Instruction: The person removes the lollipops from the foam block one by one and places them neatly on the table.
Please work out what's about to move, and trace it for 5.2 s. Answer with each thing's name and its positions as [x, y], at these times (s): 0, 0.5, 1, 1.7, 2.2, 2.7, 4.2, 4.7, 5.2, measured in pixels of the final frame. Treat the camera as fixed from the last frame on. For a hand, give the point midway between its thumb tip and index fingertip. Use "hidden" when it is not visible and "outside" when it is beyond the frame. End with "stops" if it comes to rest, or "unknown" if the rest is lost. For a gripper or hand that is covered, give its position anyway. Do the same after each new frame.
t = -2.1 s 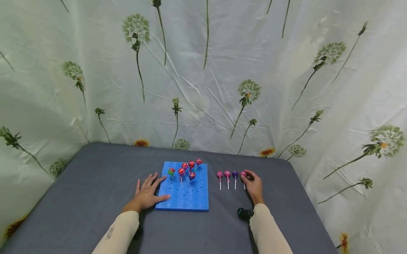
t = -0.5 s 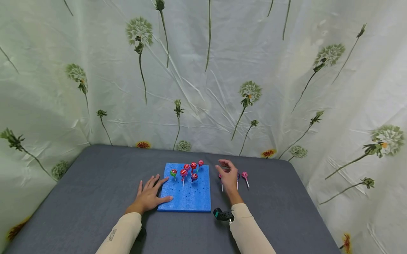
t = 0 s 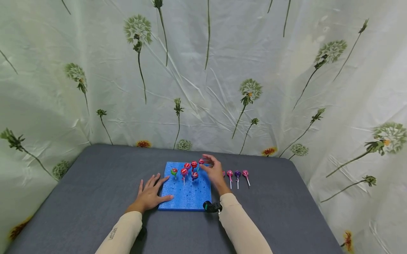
red lollipop with green stick: [202, 163] [201, 164] [206, 163] [221, 166] [235, 166] [249, 167] [256, 177] stops
right hand: [200, 161] [198, 163] [202, 162] [218, 163] [232, 163] [246, 164] [253, 175] [252, 170] [243, 166]

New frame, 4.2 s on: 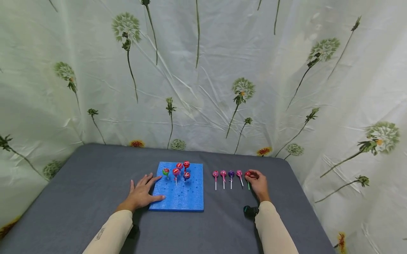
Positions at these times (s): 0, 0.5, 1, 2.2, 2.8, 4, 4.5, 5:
purple lollipop with white stick: [187, 177] [187, 177] [187, 177] [187, 177] [187, 177] [192, 178] [203, 184] [211, 190]
right hand: [246, 175] [245, 170] [236, 166] [190, 175] [182, 177] [190, 177] [202, 181] [211, 186]

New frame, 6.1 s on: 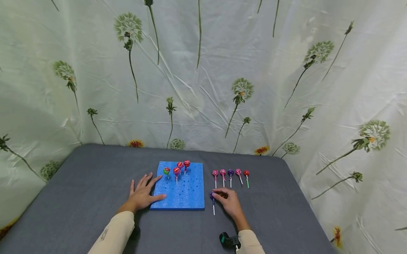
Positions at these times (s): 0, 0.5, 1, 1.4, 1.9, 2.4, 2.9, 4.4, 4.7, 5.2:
red lollipop with white stick: [187, 165] [187, 165] [187, 165] [187, 165] [187, 165] [186, 166] [187, 165] [206, 177] [210, 180] [218, 189]
right hand: [211, 194] [211, 193] [209, 179] [193, 167] [185, 165] [182, 166] [183, 163] [204, 175] [208, 178] [216, 185]

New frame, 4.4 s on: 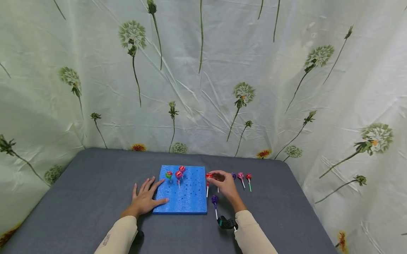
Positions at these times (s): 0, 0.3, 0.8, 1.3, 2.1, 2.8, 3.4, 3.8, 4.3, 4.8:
red lollipop with white stick: [208, 181] [212, 184] [220, 192] [223, 199] [223, 203] stops
right hand: [206, 178] [210, 181] [218, 189] [221, 197] [220, 200] [218, 191] [194, 177] [182, 170] [179, 170] [180, 172]

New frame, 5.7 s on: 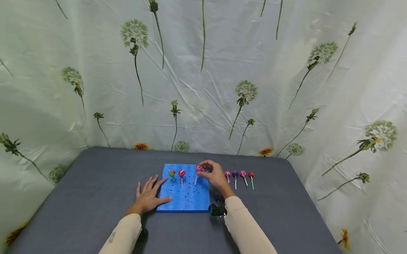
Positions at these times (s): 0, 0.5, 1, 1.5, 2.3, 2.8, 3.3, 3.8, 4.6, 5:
pink lollipop with white stick: [198, 171] [208, 176] [218, 183] [226, 190] [234, 199] stops
right hand: [196, 170] [205, 174] [216, 181] [224, 188] [231, 198] [231, 198] [231, 198] [230, 189] [190, 175] [179, 172]

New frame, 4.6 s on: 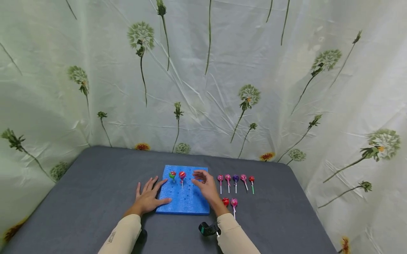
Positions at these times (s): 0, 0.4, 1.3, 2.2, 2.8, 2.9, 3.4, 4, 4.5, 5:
pink lollipop with red top: [182, 177] [182, 177] [182, 177] [201, 177] [215, 181] [216, 182] [229, 187] [241, 198] [245, 204] [243, 206]
right hand: [191, 177] [180, 174] [178, 178] [199, 175] [213, 179] [215, 180] [228, 185] [239, 195] [243, 201] [242, 204]

